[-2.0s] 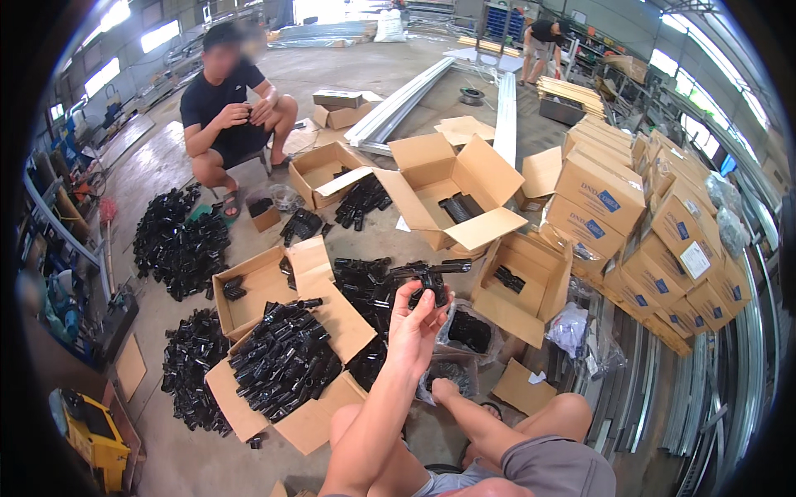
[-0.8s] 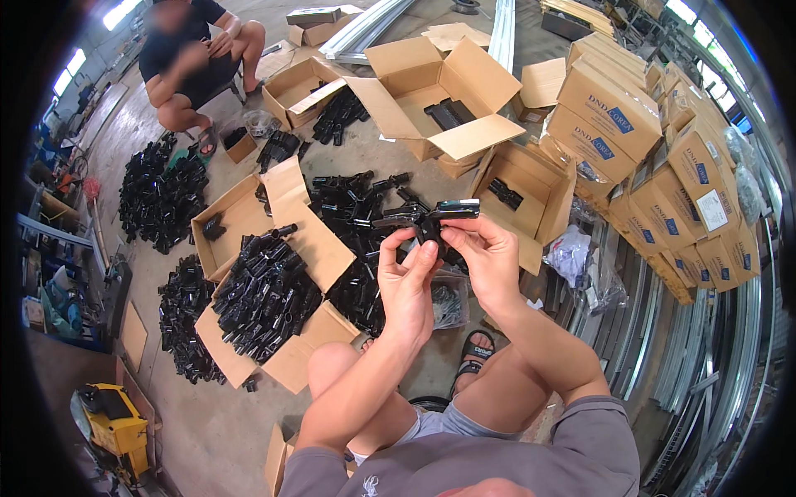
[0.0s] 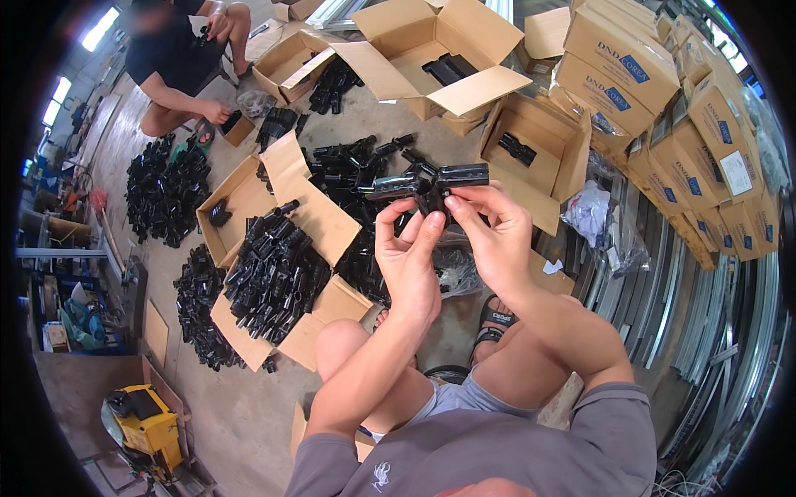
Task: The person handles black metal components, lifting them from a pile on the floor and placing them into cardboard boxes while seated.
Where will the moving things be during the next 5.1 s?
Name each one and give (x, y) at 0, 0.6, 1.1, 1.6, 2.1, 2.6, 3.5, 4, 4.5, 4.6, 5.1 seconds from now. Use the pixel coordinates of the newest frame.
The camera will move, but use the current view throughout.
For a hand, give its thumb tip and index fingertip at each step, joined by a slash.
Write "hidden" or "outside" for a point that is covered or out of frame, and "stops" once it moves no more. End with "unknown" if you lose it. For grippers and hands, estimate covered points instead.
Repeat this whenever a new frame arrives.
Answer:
black T-shaped metal pipe joint: (427, 186) (430, 188) (432, 190) (429, 188) (439, 190) (405, 171) (370, 162) (387, 164) (413, 173) (420, 175) (430, 184)
left hand: (438, 217)/(413, 202) (439, 218)/(416, 201) (440, 219)/(417, 202) (436, 218)/(413, 200) (446, 220)/(424, 204) (407, 198)/(390, 186) (372, 190)/(357, 178) (391, 192)/(376, 180) (416, 200)/(400, 187) (420, 201)/(404, 185) (438, 217)/(414, 198)
right hand: (452, 202)/(453, 188) (454, 204)/(454, 190) (456, 203)/(456, 190) (446, 201)/(449, 191) (454, 203)/(459, 190) (472, 182)/(461, 183) (443, 279)/(439, 275) (433, 280)/(436, 274) (481, 186)/(475, 179) (489, 173)/(481, 164) (451, 197)/(457, 186)

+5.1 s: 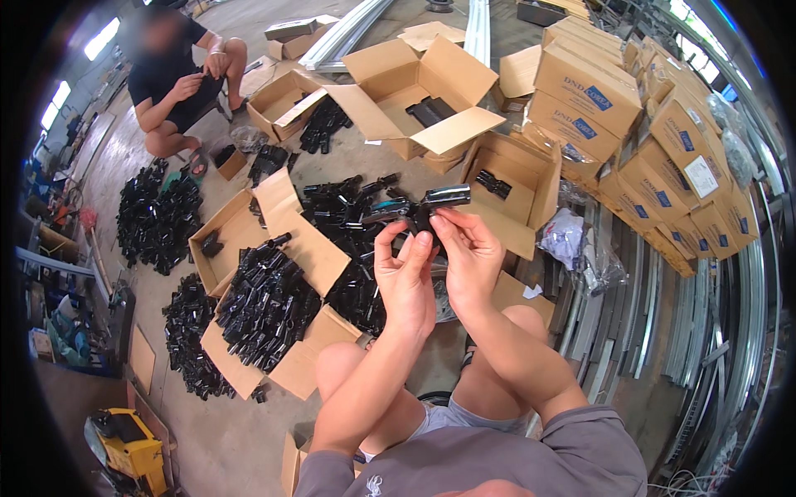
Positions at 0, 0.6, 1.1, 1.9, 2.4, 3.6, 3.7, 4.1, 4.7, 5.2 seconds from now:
black T-shaped metal pipe joint: (418, 210) (427, 212) (433, 215) (431, 217) (433, 218) stops
left hand: (425, 237)/(404, 223) (436, 241)/(412, 224) (439, 243)/(418, 227) stops
right hand: (435, 220)/(441, 211) (449, 225)/(449, 212) (454, 229)/(456, 220) (453, 234)/(453, 223) (455, 234)/(455, 220) stops

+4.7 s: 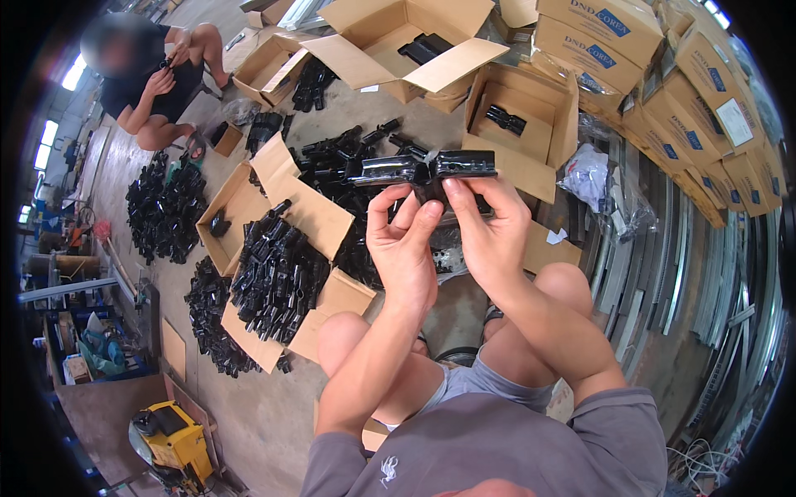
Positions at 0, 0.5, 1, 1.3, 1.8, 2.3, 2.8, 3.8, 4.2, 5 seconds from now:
black T-shaped metal pipe joint: (425, 173) (425, 172) (427, 178) (429, 177) (431, 177) (433, 177) (431, 174) (396, 216) (366, 193) (376, 182)
black metal joint half-shell: (504, 123) (504, 123) (504, 123) (504, 123) (504, 123) (504, 123) (504, 123) (504, 123) (504, 123) (512, 138)
left hand: (433, 206)/(406, 187) (433, 206)/(406, 187) (434, 210)/(407, 189) (435, 209)/(408, 189) (436, 209)/(411, 188) (439, 210)/(413, 188) (439, 206)/(414, 188) (415, 254)/(406, 217) (371, 204)/(377, 192) (370, 181)/(373, 175)
right hand: (449, 189)/(454, 172) (450, 185)/(453, 172) (446, 196)/(446, 180) (447, 190)/(450, 176) (449, 194)/(453, 177) (454, 191)/(456, 173) (452, 188)/(453, 172) (411, 238)/(423, 187) (512, 139)/(516, 134) (521, 149)/(527, 148)

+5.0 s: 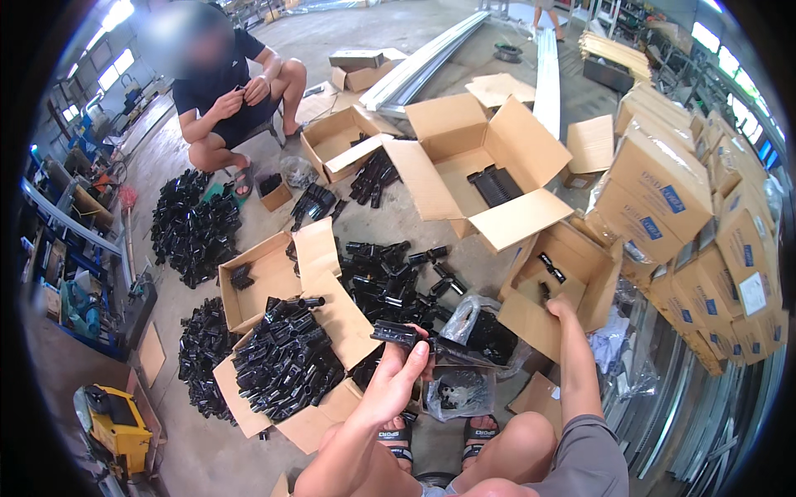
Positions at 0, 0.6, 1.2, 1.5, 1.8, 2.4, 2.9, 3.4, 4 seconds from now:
black T-shaped metal pipe joint: (429, 344) (436, 371) (425, 367) (441, 357) (444, 361) (437, 365) (436, 366) (440, 365) (448, 353)
black metal joint half-shell: (545, 292) (486, 363) (454, 396) (457, 386) (459, 394) (451, 395) (456, 387) (449, 391) (450, 371)
left hand: (425, 345)/(426, 334) (441, 375)/(441, 348) (440, 372)/(440, 353) (457, 381)/(455, 350) (462, 387)/(459, 354) (457, 389)/(459, 360) (456, 389)/(456, 368) (457, 388)/(455, 379) (463, 378)/(460, 359)
right hand: (549, 301)/(555, 300) (509, 362)/(519, 335) (459, 407)/(454, 354) (467, 393)/(470, 356) (468, 396)/(472, 361) (465, 395)/(472, 362) (471, 398)/(471, 364) (470, 392)/(467, 362) (481, 370)/(473, 344)

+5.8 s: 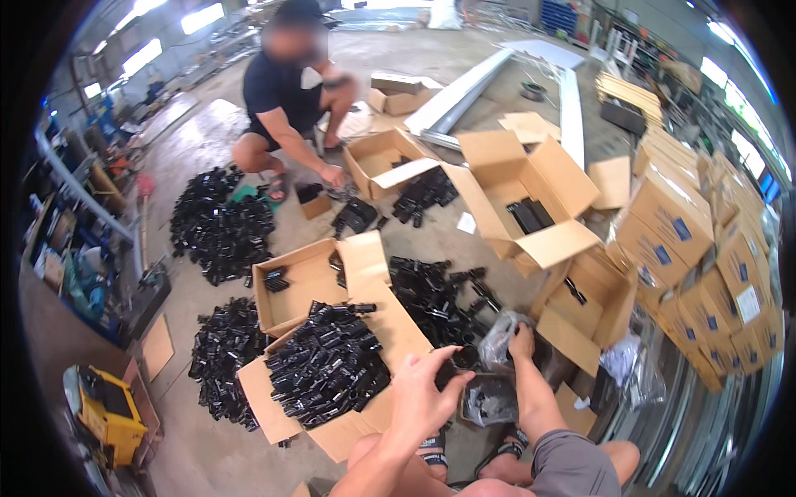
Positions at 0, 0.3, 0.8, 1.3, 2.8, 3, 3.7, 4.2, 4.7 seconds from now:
black T-shaped metal pipe joint: (458, 362) (467, 358) (461, 350) (475, 369) (508, 370) (507, 372) (505, 378) (475, 405) (463, 418)
black metal joint half-shell: (468, 359) (476, 355) (471, 355) (489, 372) (519, 369) (518, 371) (511, 382) (481, 408) (467, 426)
left hand: (468, 376)/(456, 351) (479, 371)/(467, 346) (485, 367)/(470, 344) (495, 385)/(490, 357) (515, 391)/(508, 363) (514, 392)/(508, 365) (512, 376)/(503, 364) (467, 410)/(474, 410) (451, 397)/(459, 400)
right hand: (514, 330)/(518, 326) (516, 332)/(520, 329) (533, 357)/(536, 347) (514, 373)/(519, 360) (526, 370)/(517, 362) (526, 372)/(517, 366) (512, 371)/(505, 377) (478, 402)/(476, 395) (538, 335)/(539, 342)

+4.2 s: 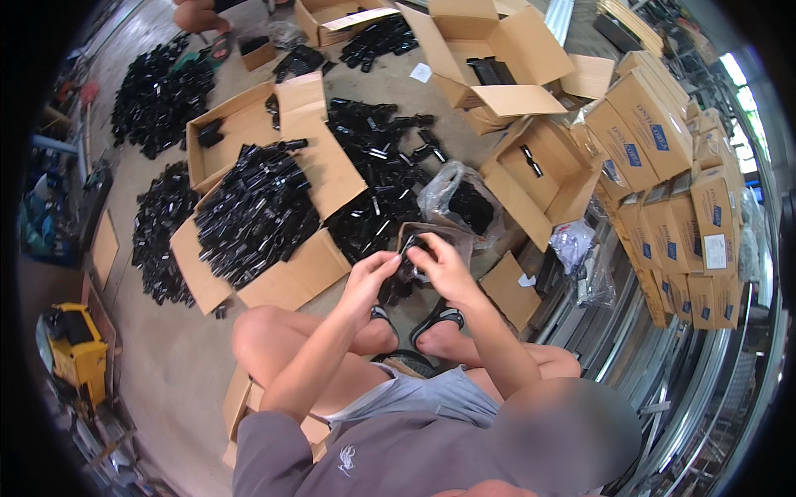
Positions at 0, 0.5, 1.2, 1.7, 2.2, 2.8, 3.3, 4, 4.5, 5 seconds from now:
black T-shaped metal pipe joint: (408, 255) (394, 270) (392, 259) (392, 259) (403, 266) (406, 262) (398, 259) stops
black metal joint half-shell: (414, 258) (398, 280) (398, 268) (400, 267) (411, 274) (414, 268) (406, 263) stops
left hand: (398, 259)/(407, 261) (382, 244)/(391, 249) (383, 251)/(386, 252) (384, 248)/(383, 249) (406, 270)/(397, 261) (403, 263)/(394, 256) (402, 264)/(391, 257) (399, 265)/(388, 257) stops
right hand: (412, 251)/(410, 244) (485, 197)/(486, 205) (419, 260)/(422, 258) (426, 249)/(426, 247) (419, 265)/(418, 261) (419, 263)/(419, 257) (411, 262)/(411, 258) stops

